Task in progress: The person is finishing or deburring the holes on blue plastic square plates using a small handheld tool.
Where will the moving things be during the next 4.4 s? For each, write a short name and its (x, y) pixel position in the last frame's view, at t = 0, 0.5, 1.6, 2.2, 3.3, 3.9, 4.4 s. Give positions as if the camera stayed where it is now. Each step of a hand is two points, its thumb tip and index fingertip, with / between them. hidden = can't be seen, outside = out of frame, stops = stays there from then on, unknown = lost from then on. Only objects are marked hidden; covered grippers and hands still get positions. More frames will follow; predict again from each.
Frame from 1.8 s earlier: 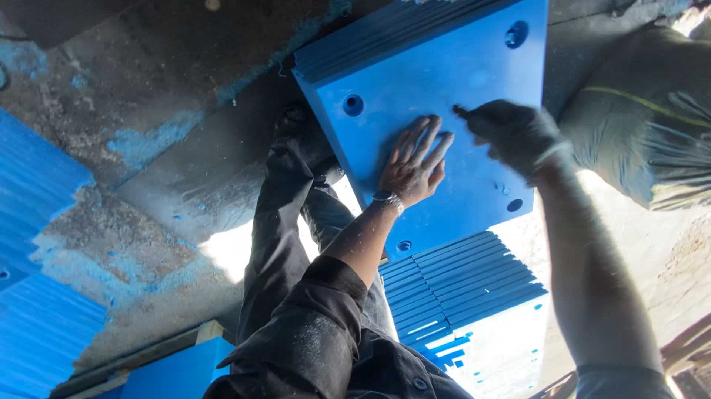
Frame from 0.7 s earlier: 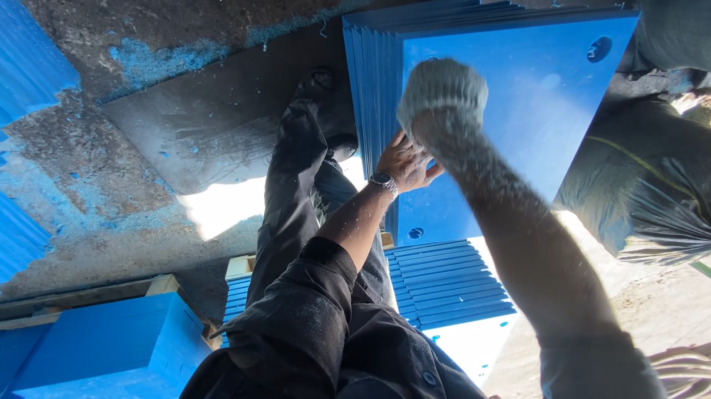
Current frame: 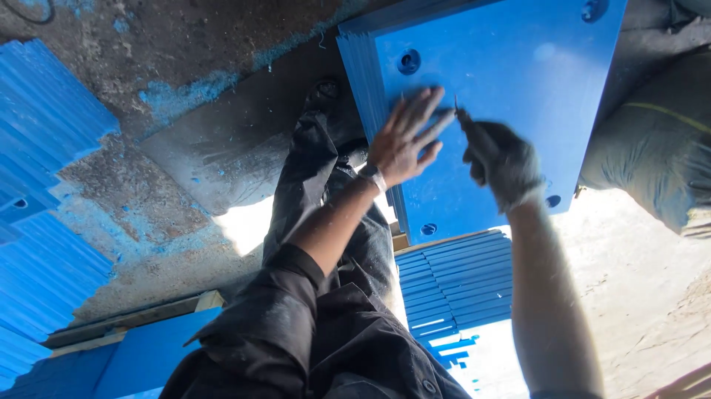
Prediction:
small handheld deburring tool: (463, 117) hidden hidden outside (416, 301) (441, 222) (428, 232)
blue plastic plate with four holes: (494, 116) (490, 131) (410, 353) outside outside stops
left hand: (442, 143)/(451, 109) (406, 59)/(399, 27) (476, 283)/(460, 262) outside (389, 194)/(421, 163) (399, 182)/(467, 149) (398, 183)/(464, 149)
right hand: (468, 126)/(465, 130) (424, 237)/(423, 242) outside outside (420, 305)/(417, 295) (438, 232)/(443, 232) (425, 237)/(419, 237)

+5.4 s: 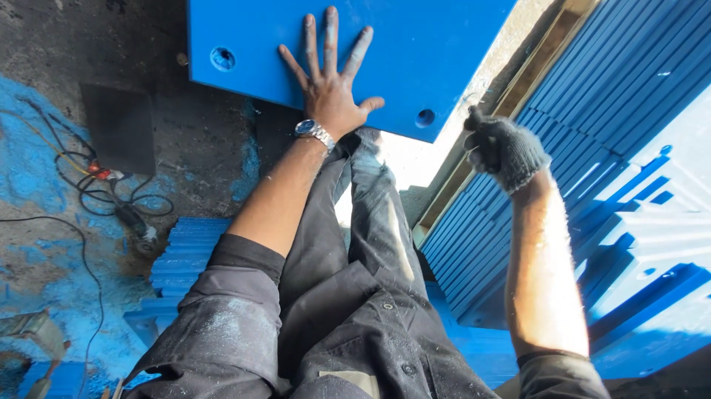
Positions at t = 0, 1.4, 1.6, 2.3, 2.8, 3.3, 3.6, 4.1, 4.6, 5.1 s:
small handheld deburring tool: (473, 113) outside outside outside outside outside outside outside outside (225, 49)
left hand: (380, 107)/(369, 32) (377, 23)/outside (377, 21)/outside (335, 9)/outside (346, 9)/outside (346, 5)/outside (349, 5)/outside (344, 2)/outside (347, 3)/outside (378, 21)/(363, 6)
right hand: (487, 116)/(473, 120) outside outside outside outside outside outside outside outside (230, 53)/(246, 28)

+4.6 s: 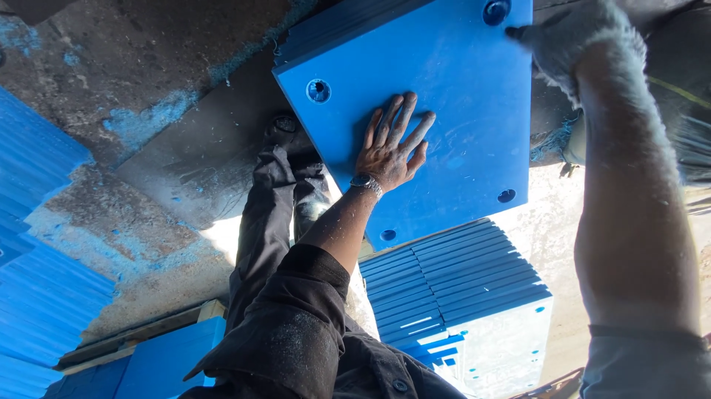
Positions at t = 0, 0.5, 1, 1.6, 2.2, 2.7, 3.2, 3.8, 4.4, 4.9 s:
small handheld deburring tool: (514, 33) (337, 93) (336, 106) (320, 75) (416, 183) (403, 251) (371, 345) outside outside outside
blue plastic plate with four holes: (420, 116) (420, 116) (420, 116) (420, 116) (420, 116) (414, 137) (379, 196) (347, 327) outside outside
left hand: (424, 144)/(433, 113) (418, 159)/(413, 137) (417, 159)/(414, 120) (424, 154)/(427, 131) (367, 123)/(370, 90) (325, 110)/(304, 67) (281, 140)/(258, 132) (353, 298)/(349, 280) outside (346, 320)/(341, 307)
right hand: (514, 25)/(541, 29) (343, 104)/(367, 100) (328, 126)/(356, 118) (314, 75)/(354, 71) (409, 189)/(412, 188) (393, 241)/(392, 247) (362, 313)/(353, 319) outside outside outside

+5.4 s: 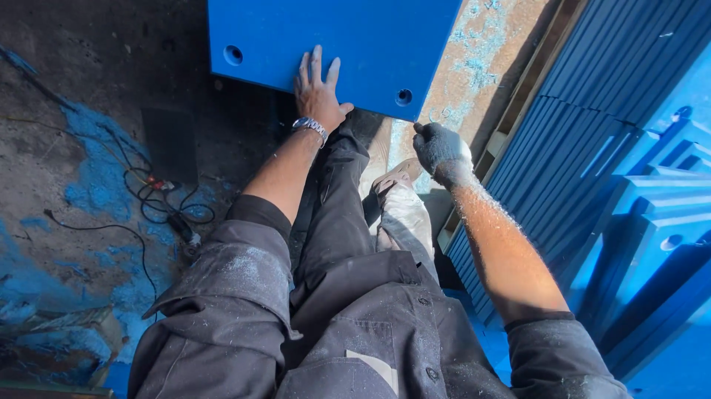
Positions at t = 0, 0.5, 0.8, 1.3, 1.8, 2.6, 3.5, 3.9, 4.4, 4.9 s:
small handheld deburring tool: (419, 129) (401, 86) (417, 87) (390, 97) (414, 99) outside outside outside outside outside
left hand: (351, 107)/(336, 58) (348, 84)/(345, 11) (347, 84)/(345, 12) (336, 79)/(344, 15) (337, 75)/(345, 11) (347, 12)/outside (351, 14)/outside (335, 11)/outside outside outside
right hand: (414, 137)/(421, 136) (399, 95)/(412, 104) (417, 91)/(427, 107) (391, 94)/(386, 109) (430, 106)/(419, 97) outside outside outside outside outside

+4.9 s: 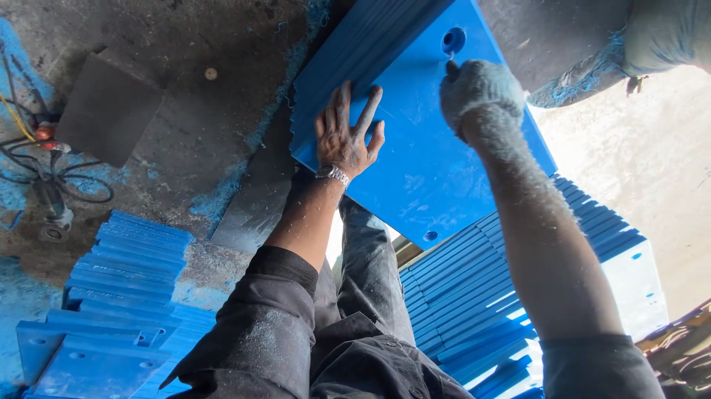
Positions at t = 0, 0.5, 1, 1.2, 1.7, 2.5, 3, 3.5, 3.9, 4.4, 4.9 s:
small handheld deburring tool: (451, 68) (484, 37) (471, 183) (543, 195) (542, 161) (471, 223) (344, 162) (335, 174) (316, 154) (331, 178) (461, 245)
blue plastic plate with four holes: (439, 133) (439, 133) (439, 133) (439, 133) (439, 133) (439, 133) (439, 133) (439, 133) (439, 133) (439, 133) (443, 149)
left hand: (382, 122)/(379, 89) (383, 122)/(381, 89) (389, 121)/(385, 88) (385, 119)/(379, 88) (367, 113)/(357, 88) (387, 171)/(375, 143) (387, 222)/(376, 201) (388, 217)/(379, 191) (384, 220)/(375, 194) (363, 206)/(356, 188) (333, 154)/(330, 152)
right hand: (447, 69)/(462, 98) (484, 44)/(507, 57) (472, 195)/(472, 183) (537, 201)/(538, 198) (546, 169)/(559, 166) (472, 226)/(467, 223) (342, 167)/(359, 159) (329, 178)/(351, 181) (335, 162)/(346, 165) (339, 193)/(342, 187) (450, 239)/(463, 234)

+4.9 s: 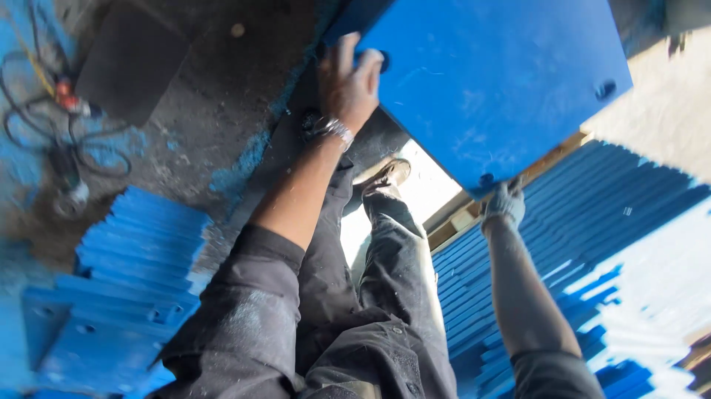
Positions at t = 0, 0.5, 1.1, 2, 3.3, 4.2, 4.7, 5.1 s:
small handheld deburring tool: (514, 186) (536, 226) outside outside (564, 135) outside hidden hidden
blue plastic plate with four holes: (494, 67) (446, 116) (494, 273) outside outside outside outside outside
left hand: (376, 65)/(374, 60) (324, 124)/(313, 135) (388, 226)/(380, 207) outside (502, 142)/(508, 109) outside (672, 366)/(667, 346) (680, 372)/(674, 351)
right hand: (502, 178)/(515, 175) (483, 219)/(488, 206) outside outside (494, 346)/(481, 338) outside outside outside

